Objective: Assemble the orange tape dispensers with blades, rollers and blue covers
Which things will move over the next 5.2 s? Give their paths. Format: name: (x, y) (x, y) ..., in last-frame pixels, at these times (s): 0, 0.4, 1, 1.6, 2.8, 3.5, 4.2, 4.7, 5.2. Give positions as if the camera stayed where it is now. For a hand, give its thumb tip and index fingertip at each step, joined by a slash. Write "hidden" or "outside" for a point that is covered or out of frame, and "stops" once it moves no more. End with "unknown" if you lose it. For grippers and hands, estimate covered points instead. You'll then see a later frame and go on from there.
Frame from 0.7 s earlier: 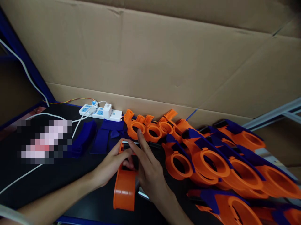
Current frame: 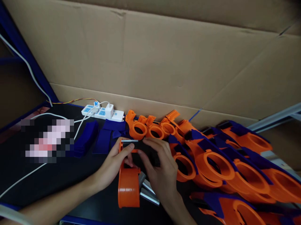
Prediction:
orange tape dispenser body: (128, 179) (129, 179) (103, 162) (107, 162) (117, 182) (115, 185) (118, 188) (130, 189) (127, 167)
black roller: (142, 148) (132, 147) (109, 126) (113, 128) (130, 144) (130, 146) (130, 146) (135, 143) (125, 134)
small blue side clip: hidden hidden hidden hidden (140, 145) (136, 151) (137, 152) (144, 150) (131, 137)
left hand: (134, 145)/(132, 145) (136, 147)/(133, 143) (106, 119)/(116, 126) (113, 123)/(121, 134) (131, 139)/(134, 144) (132, 141)/(133, 146) (135, 153)/(135, 147) (128, 140)/(141, 140) (125, 141)/(127, 129)
right hand: (142, 151)/(142, 141) (141, 152)/(138, 152) (127, 164)/(119, 159) (123, 167)/(117, 154) (141, 154)/(142, 137) (141, 158)/(136, 146) (140, 160)/(140, 149) (145, 156)/(146, 158) (132, 169)/(127, 159)

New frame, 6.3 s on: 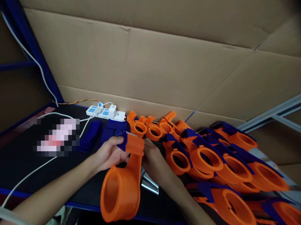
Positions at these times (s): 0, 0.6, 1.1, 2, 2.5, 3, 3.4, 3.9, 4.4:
orange tape dispenser body: (123, 181) (111, 208) (115, 202) (138, 151) (139, 150) (141, 149) (135, 146) (134, 148) (136, 152)
small blue side clip: (122, 141) (108, 199) (112, 191) (122, 129) (123, 129) (124, 131) (122, 139) (126, 159) (129, 164)
blue dispenser cover: (106, 136) (106, 136) (108, 132) (147, 136) (146, 134) (145, 134) (143, 141) (147, 150) (150, 152)
left hand: (122, 139)/(138, 140) (93, 207)/(141, 195) (103, 189)/(142, 181) (123, 126)/(128, 124) (125, 129)/(128, 122) (128, 132)/(128, 123) (130, 142)/(127, 123) (136, 165)/(133, 130) (138, 170)/(138, 135)
right hand: (138, 151)/(130, 147) (105, 140)/(107, 139) (106, 143)/(107, 143) (162, 137)/(158, 129) (159, 136)/(155, 127) (156, 137)/(152, 129) (152, 149)/(149, 135) (144, 163)/(151, 138) (147, 166)/(150, 142)

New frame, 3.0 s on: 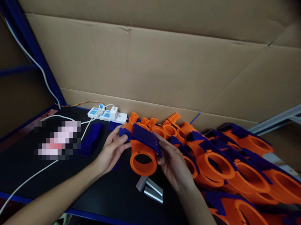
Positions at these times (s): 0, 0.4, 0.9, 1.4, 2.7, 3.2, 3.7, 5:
orange tape dispenser body: (142, 154) (137, 151) (135, 154) (137, 158) (246, 136) (246, 142) hidden (255, 140)
small blue side clip: (125, 134) (123, 143) (126, 166) (129, 172) hidden hidden hidden hidden
blue dispenser cover: (147, 138) (144, 146) (149, 157) (152, 160) hidden hidden hidden (243, 130)
orange tape dispenser body: (174, 123) (174, 123) (174, 123) (174, 123) (174, 123) (174, 123) (174, 123) (123, 172)
left hand: (128, 136)/(129, 127) (131, 147)/(128, 127) (137, 172)/(134, 135) (139, 178)/(139, 140) (137, 143)/(146, 143) (136, 144)/(144, 146) (139, 147)/(146, 148) (135, 141)/(137, 145)
right hand: (159, 141)/(155, 132) (154, 154)/(151, 139) (146, 170)/(153, 143) (150, 173)/(152, 147) (225, 127)/(228, 130) (217, 130)/(222, 132) unknown

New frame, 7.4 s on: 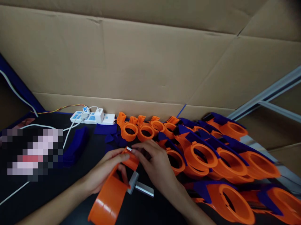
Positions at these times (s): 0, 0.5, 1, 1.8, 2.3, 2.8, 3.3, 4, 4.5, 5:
orange tape dispenser body: (112, 193) (98, 165) (90, 162) (109, 171) (124, 182) (113, 180) (101, 166) (106, 169) (110, 182) (110, 182)
serrated metal blade: (130, 149) (113, 129) (105, 126) (117, 134) (124, 141) (118, 139) (104, 128) (112, 131) (120, 139) (118, 139)
black roller: hidden hidden hidden hidden (129, 146) (120, 143) (104, 133) (113, 135) (120, 144) (118, 145)
small blue side clip: hidden hidden hidden hidden hidden hidden hidden (128, 143) (132, 144) (125, 149)
left hand: (128, 152)/(134, 154) (108, 131)/(116, 135) (99, 127)/(111, 129) (116, 137)/(119, 139) (129, 149)/(128, 146) (118, 140)/(120, 146) (102, 128)/(113, 134) (112, 130)/(118, 138) (124, 145)/(123, 146) (123, 148)/(121, 147)
right hand: (136, 148)/(133, 148) (127, 154)/(122, 149) (122, 157)/(119, 155) (145, 144)/(142, 142) (132, 147)/(127, 140) (135, 151)/(126, 148) (129, 154)/(120, 148) (134, 152)/(124, 139) (134, 151)/(129, 135) (130, 154)/(126, 141)

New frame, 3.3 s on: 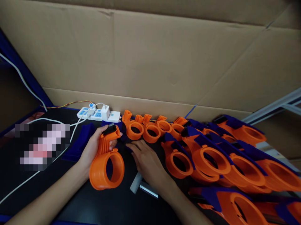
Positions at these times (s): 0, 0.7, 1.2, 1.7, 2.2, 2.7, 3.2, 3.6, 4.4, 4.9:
orange tape dispenser body: (107, 164) (112, 167) (115, 180) (115, 180) (120, 182) (124, 168) (117, 146) (100, 149) (111, 151) (124, 156)
serrated metal blade: (111, 126) (119, 129) (127, 138) (125, 138) (127, 138) (118, 130) hidden hidden hidden hidden
black roller: (110, 131) (119, 133) (126, 143) (124, 143) (126, 143) (121, 135) hidden hidden hidden hidden
small blue side clip: hidden (134, 142) (138, 144) (131, 148) (133, 149) (129, 137) hidden hidden (94, 127) (108, 131)
blue dispenser cover: (111, 126) (111, 126) (111, 126) (111, 126) (111, 126) (111, 126) hidden hidden (120, 111) (128, 136)
left hand: (109, 125)/(119, 132) (118, 128)/(124, 136) (130, 144)/(128, 145) (129, 147)/(127, 146) (128, 150)/(130, 143) (115, 135)/(124, 130) (97, 117)/(113, 112) (78, 111)/(104, 111) (95, 118)/(111, 117) (110, 127)/(122, 123)
right hand: (134, 153)/(125, 146) (139, 152)/(130, 138) (140, 150)/(135, 134) (136, 154)/(132, 140) (138, 154)/(136, 141) (140, 158)/(134, 150) (127, 137)/(122, 135) (121, 121)/(120, 123) (130, 113)/(129, 112) (145, 151)/(139, 147)

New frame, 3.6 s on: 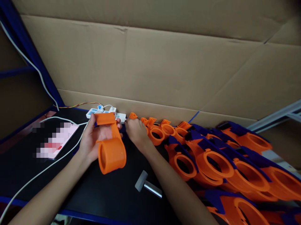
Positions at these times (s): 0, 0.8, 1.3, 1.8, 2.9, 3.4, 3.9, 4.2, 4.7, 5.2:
orange tape dispenser body: (111, 146) (120, 149) (131, 154) (132, 157) (131, 156) (135, 159) (136, 159) (136, 157) (137, 157) (135, 160)
small blue side clip: hidden (105, 126) (117, 130) (119, 131) (122, 141) (123, 142) (125, 141) (126, 142) (128, 141) (124, 144)
blue dispenser cover: hidden (128, 113) (136, 135) (138, 138) (140, 152) (142, 148) stops
left hand: (94, 111)/(115, 112) (106, 118)/(121, 118) (120, 127)/(130, 124) (121, 129)/(129, 126) (129, 140)/(125, 126) (128, 141)/(127, 129) (132, 145)/(129, 127) (132, 145)/(130, 126) (132, 145)/(130, 127) (134, 148)/(131, 128)
right hand: (127, 122)/(126, 125) (138, 115)/(136, 114) (151, 151)/(146, 146) (154, 154)/(149, 152) (137, 161)/(139, 143) (139, 157)/(140, 140) (139, 156)/(140, 141) (141, 154)/(142, 140) (142, 154)/(142, 140) (140, 156)/(142, 143)

